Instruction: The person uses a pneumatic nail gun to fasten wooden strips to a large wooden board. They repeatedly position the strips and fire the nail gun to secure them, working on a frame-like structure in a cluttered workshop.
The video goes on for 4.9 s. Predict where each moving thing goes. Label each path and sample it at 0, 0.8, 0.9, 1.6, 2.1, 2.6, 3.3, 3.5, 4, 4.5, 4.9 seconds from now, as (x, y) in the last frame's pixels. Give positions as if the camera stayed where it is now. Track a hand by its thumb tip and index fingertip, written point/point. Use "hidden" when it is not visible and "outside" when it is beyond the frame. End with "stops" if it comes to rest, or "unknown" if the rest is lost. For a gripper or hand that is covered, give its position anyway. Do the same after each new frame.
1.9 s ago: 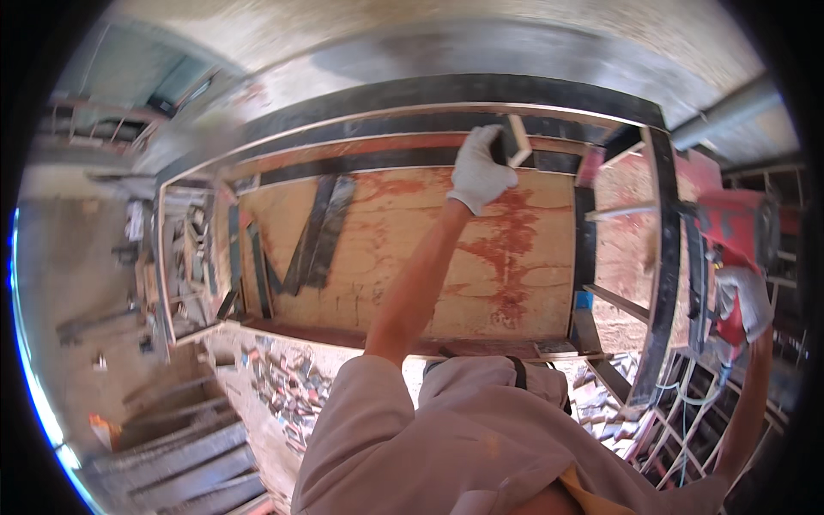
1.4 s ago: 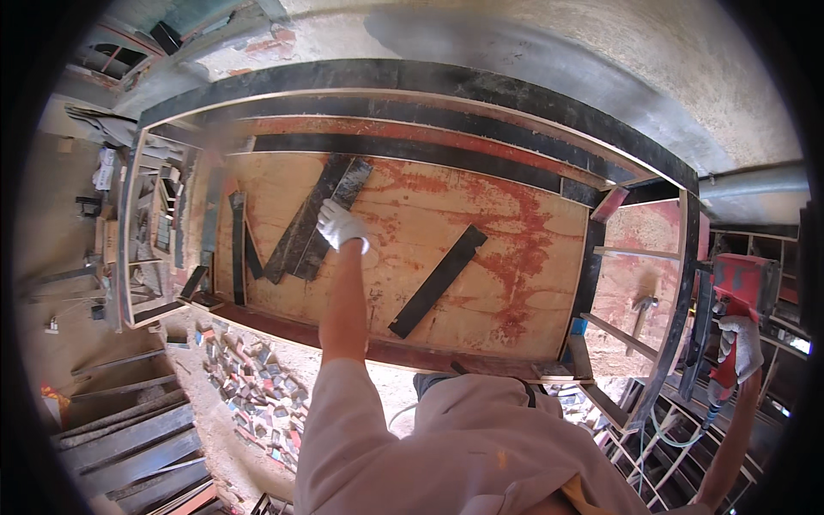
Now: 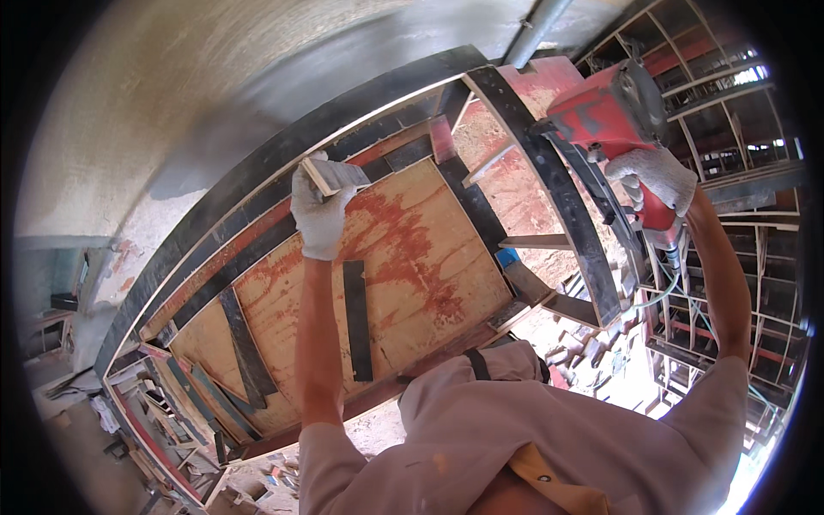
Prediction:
red pneumatic nail gun: (608, 118) (619, 129) (649, 131) (465, 143) (445, 162) (436, 197) (410, 185) (408, 174) (418, 174) (427, 170) (433, 168)
black-faced plywood strip: (332, 176) (380, 151) (379, 151) (367, 144) (375, 136) (369, 139) (364, 123) (362, 114) (360, 120) (361, 129) (372, 121)
left hand: (344, 188)/(316, 160) (374, 168)/(347, 137) (373, 171)/(346, 138) (377, 171)/(349, 136) (376, 168)/(350, 136) (362, 155)/(341, 138) (360, 143)/(340, 126) (363, 141)/(346, 125) (361, 137)/(344, 127) (355, 137)/(342, 131) (359, 118)/(326, 86)
right hand: (608, 169)/(604, 165) (641, 209)/(617, 195) (668, 231)/(632, 209) (438, 187)/(439, 188) (431, 198)/(431, 188) (426, 230)/(424, 224) (405, 217)/(405, 217) (403, 211)/(401, 212) (412, 212)/(406, 206) (421, 207)/(416, 205) (430, 210)/(429, 217)

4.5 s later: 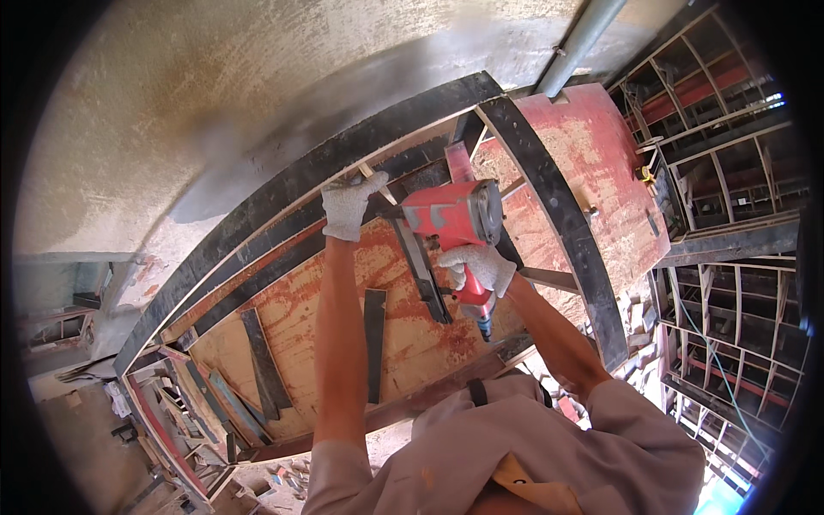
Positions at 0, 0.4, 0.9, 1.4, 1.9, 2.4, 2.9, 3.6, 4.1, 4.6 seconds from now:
red pneumatic nail gun: (451, 215) (458, 212) (491, 237) (537, 226) (505, 46) (388, 69) (373, 76) (372, 82) (387, 86) (400, 91)
left hand: (381, 173)/(368, 165) (384, 158)/(351, 119) (380, 166)/(365, 148) (383, 165)/(378, 155) (383, 168)/(378, 161) (388, 171)/(382, 164) (389, 171)/(382, 164) (389, 173)/(384, 167) (388, 172)/(380, 162) (389, 172)/(380, 158)
right hand: (441, 253)/(438, 249) (450, 256)/(450, 262) (479, 276)/(481, 281) (528, 292)/(519, 290) (554, 116)/(557, 126) (459, 86)/(470, 94) (438, 104)/(442, 96) (443, 101)/(456, 99) (453, 103)/(462, 107) (468, 99)/(470, 105)

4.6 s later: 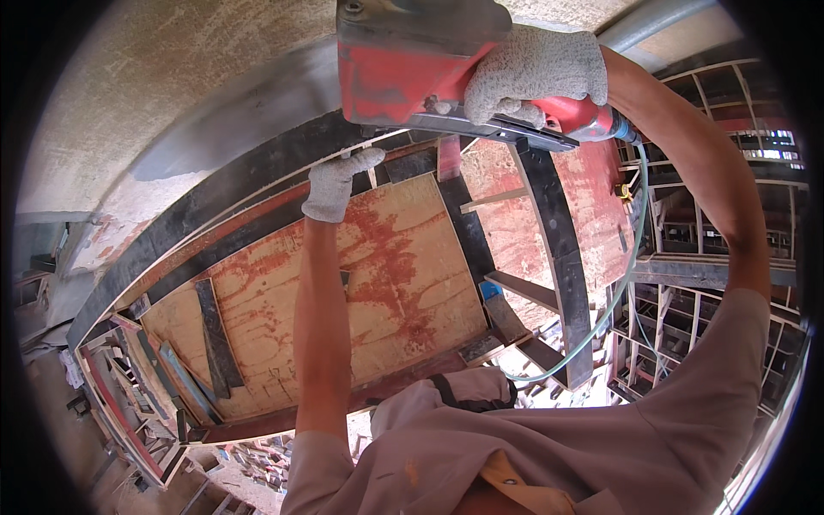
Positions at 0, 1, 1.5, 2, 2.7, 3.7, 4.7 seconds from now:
red pneumatic nail gun: (415, 71) (361, 127) (397, 110) (336, 253) (342, 279) (162, 198) (157, 203)
black-faced plywood strip: (345, 279) (199, 290) (196, 267) (197, 267) (217, 244) (208, 256) (215, 251)
left hand: (377, 155)/(368, 138) (235, 270)/(210, 242) (232, 250)/(217, 215) (230, 262)/(213, 230) (233, 221)/(219, 205) (224, 220)/(218, 204) (228, 217)/(221, 203)
right hand: (489, 96)/(487, 103) (422, 176)/(417, 175) (426, 199)/(428, 188) (313, 295)/(316, 290) (313, 314)/(314, 308) (200, 258)/(208, 255) (196, 262)/(207, 269)

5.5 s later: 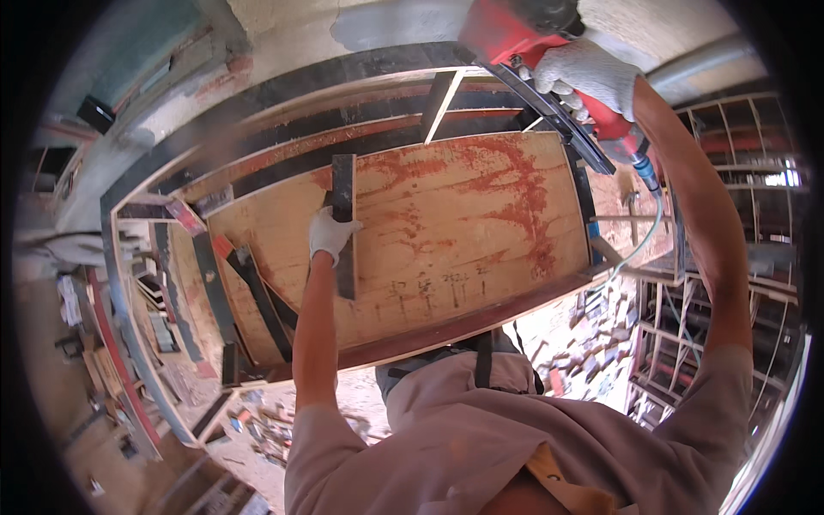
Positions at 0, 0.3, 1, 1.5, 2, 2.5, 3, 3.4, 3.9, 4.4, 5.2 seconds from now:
red pneumatic nail gun: (518, 28) (514, 28) (537, 105) (432, 154) (460, 170) (404, 60) (307, 23) (302, 19) (295, 21) (268, 45) (316, 122)
black-faced plywood strip: (344, 225) (266, 186) (281, 142) (287, 130) (296, 123) (269, 129) (264, 130) (266, 128) (296, 129) stops
black-faced plywood strip: hidden (319, 253) (319, 253) (319, 253) (319, 253) (319, 253) (319, 253) (319, 253) (319, 253) (322, 245) (185, 177)
left hand: (353, 228)/(327, 207) (303, 189)/(289, 157) (320, 159)/(308, 130) (319, 155)/(311, 124) (324, 129)/(313, 103) (303, 113)/(293, 80) (308, 114)/(298, 91) (309, 115)/(299, 92) (316, 143)/(298, 114) (339, 232)/(316, 212) (216, 186)/(204, 157)
right hand: (549, 84)/(545, 81) (528, 84)/(533, 87) (515, 159)/(510, 148) (388, 185)/(391, 176) (421, 207)/(419, 213) (392, 147)/(385, 150) (328, 84)/(342, 81) (331, 77)/(343, 75) (327, 73)/(342, 79) (318, 100)/(332, 101) (301, 187)/(307, 158)

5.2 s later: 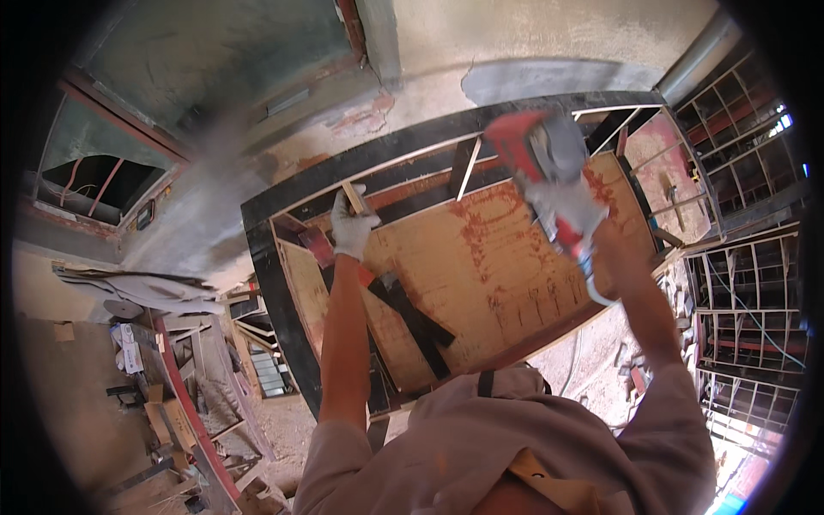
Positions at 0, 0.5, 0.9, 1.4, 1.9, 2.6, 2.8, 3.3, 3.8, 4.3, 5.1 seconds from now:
red pneumatic nail gun: (534, 148) (460, 204) (464, 205) (473, 232) (400, 118) (359, 106) (356, 110) (353, 112) (343, 109) (538, 71) (530, 79)
left hand: (376, 215)/(361, 188) (375, 210)/(359, 185) (374, 209)/(361, 185) (372, 186)/(358, 171) (364, 179)/(359, 172) (366, 181)/(363, 174) (364, 183)/(358, 171) (365, 182)/(359, 170) (362, 183)/(351, 175) (354, 185)/(347, 175) (410, 314)/(389, 304)
right hand: (527, 193)/(523, 174) (437, 234)/(439, 219) (437, 244)/(437, 229) (453, 260)/(452, 241) (418, 172)/(414, 158) (390, 154)/(399, 154) (399, 154)/(404, 151) (402, 153)/(411, 151) (381, 149)/(389, 151) (555, 125)/(553, 131) (549, 127)/(546, 126)

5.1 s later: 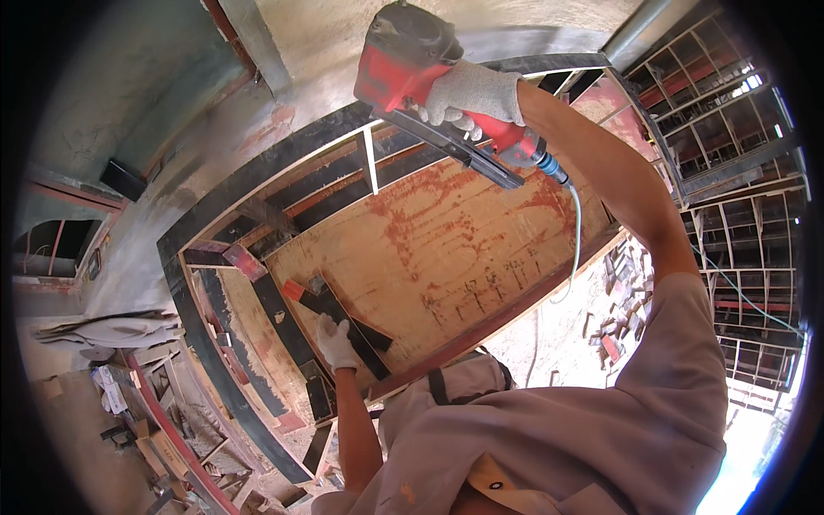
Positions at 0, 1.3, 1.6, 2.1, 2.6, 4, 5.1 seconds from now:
red pneumatic nail gun: (406, 64) (470, 394) (421, 443) (400, 461) (312, 468) (267, 466) (293, 451)
scuffed black plywood strip: (350, 330) (97, 422) (201, 388) (281, 376) (292, 377) (292, 385) (297, 379)
left hand: (344, 323)/(324, 314) (89, 391)/(72, 358) (215, 363)/(206, 359) (296, 368)/(295, 370) (306, 370)/(305, 370) (305, 379)/(304, 378) (310, 373)/(311, 374)
right hand: (434, 118)/(433, 116) (461, 424)/(462, 411) (419, 473)/(418, 475) (391, 485)/(390, 491) (322, 509)/(322, 499) (286, 510)/(277, 483) outside/(314, 477)

